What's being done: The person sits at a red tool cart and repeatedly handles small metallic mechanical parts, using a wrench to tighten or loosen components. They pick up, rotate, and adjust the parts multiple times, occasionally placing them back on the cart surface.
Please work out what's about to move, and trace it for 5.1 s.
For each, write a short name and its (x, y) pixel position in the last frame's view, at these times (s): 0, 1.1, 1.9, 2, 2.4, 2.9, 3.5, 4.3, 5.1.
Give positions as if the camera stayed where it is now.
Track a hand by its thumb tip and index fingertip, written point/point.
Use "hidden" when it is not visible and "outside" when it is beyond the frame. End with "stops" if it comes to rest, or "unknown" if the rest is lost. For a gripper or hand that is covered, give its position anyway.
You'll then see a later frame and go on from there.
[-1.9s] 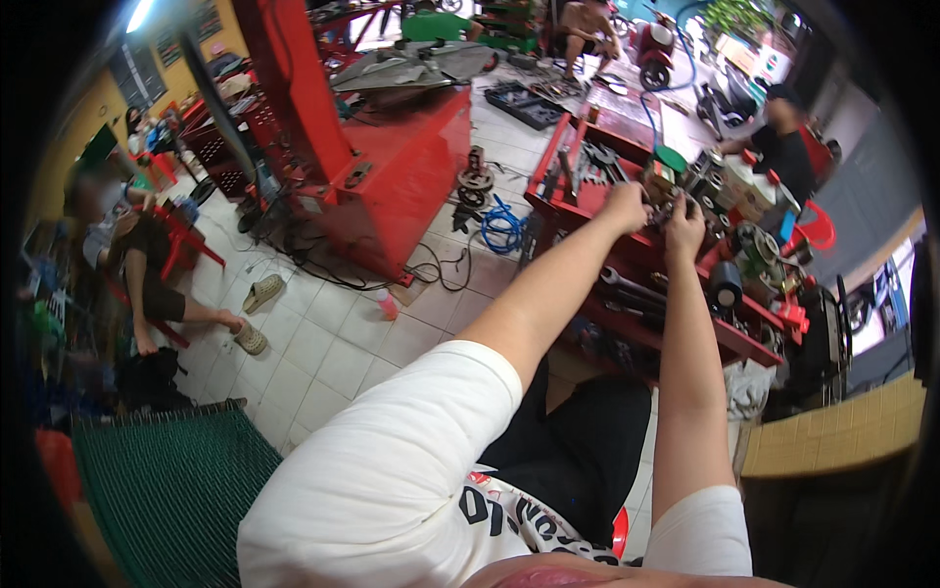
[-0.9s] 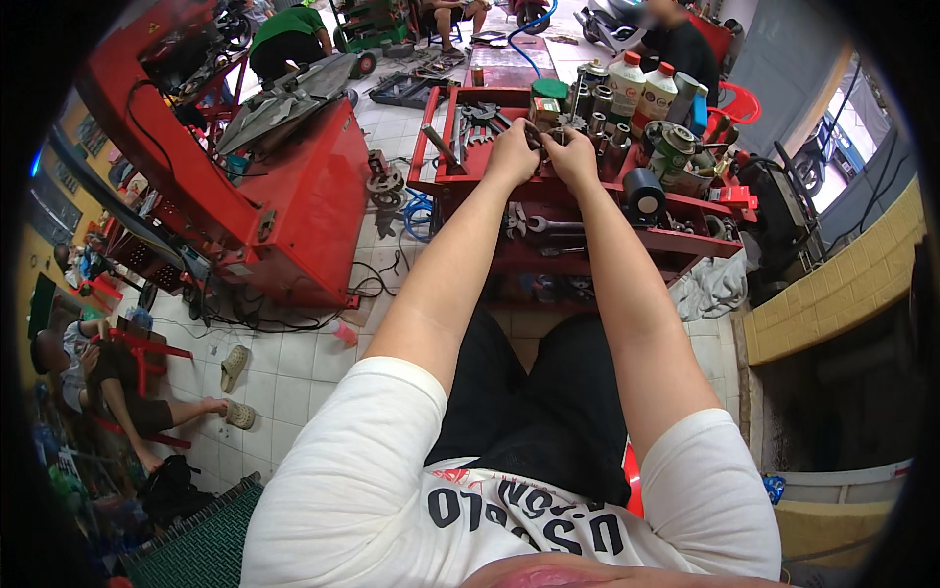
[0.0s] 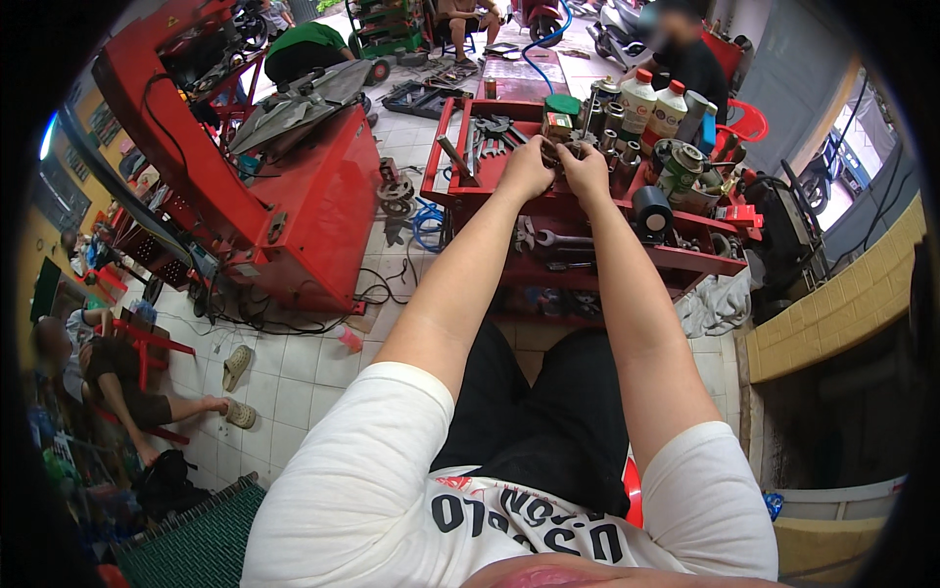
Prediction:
small metal cylindrical part: (573, 148) (573, 148) (581, 146) (578, 147) (567, 146) (553, 160) hidden hidden hidden
left hand: (558, 166)/(547, 149) (548, 176)/(549, 165) (551, 158)/(543, 153) (546, 155)/(538, 151) (546, 152)/(539, 152) (538, 155)/(532, 152) stops
right hand: (558, 147)/(565, 147) (556, 147)/(561, 148) (567, 141)/(566, 151) (563, 143)/(564, 153) (553, 148)/(561, 148) (548, 163)/(558, 162) (549, 173)/(563, 174) (553, 174)/(561, 174) (544, 166)/(560, 176)

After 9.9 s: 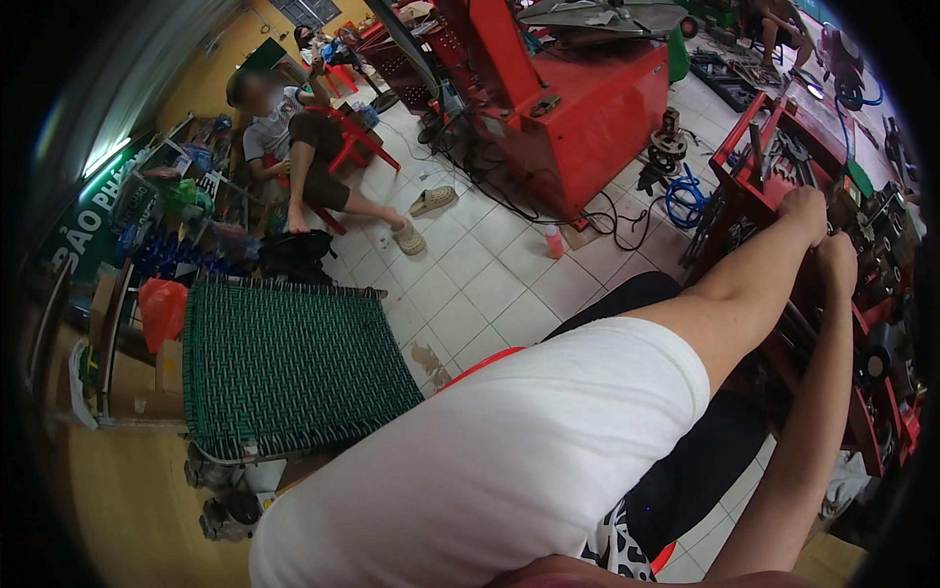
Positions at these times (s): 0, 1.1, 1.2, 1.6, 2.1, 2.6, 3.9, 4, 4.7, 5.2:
small metal cylindrical part: hidden hidden hidden hidden hidden (827, 227) (863, 230) (864, 230) (864, 229) (846, 230)
right hand: (821, 231)/(832, 242) (820, 234)/(831, 245) (819, 234)/(831, 244) (816, 235)/(823, 247) (821, 231)/(826, 243) (824, 227)/(830, 237) (856, 221)/(855, 220) (858, 223)/(858, 219) (854, 221)/(852, 217) (836, 219)/(837, 219)

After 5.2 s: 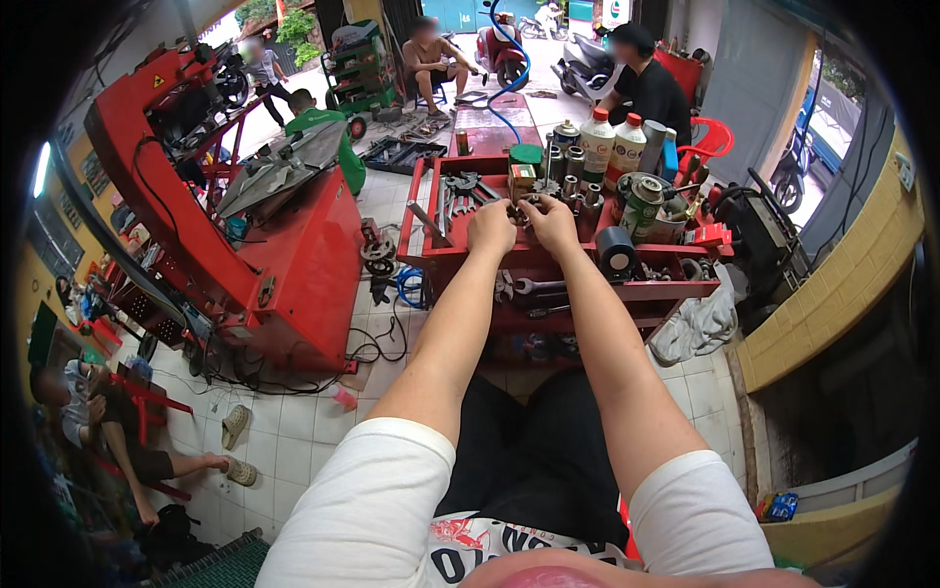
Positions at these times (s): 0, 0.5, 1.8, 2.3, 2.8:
right hand: (521, 204)/(524, 201) (522, 204)/(527, 205) (525, 207)/(532, 205) (530, 201)/(541, 208) (538, 201)/(543, 202)

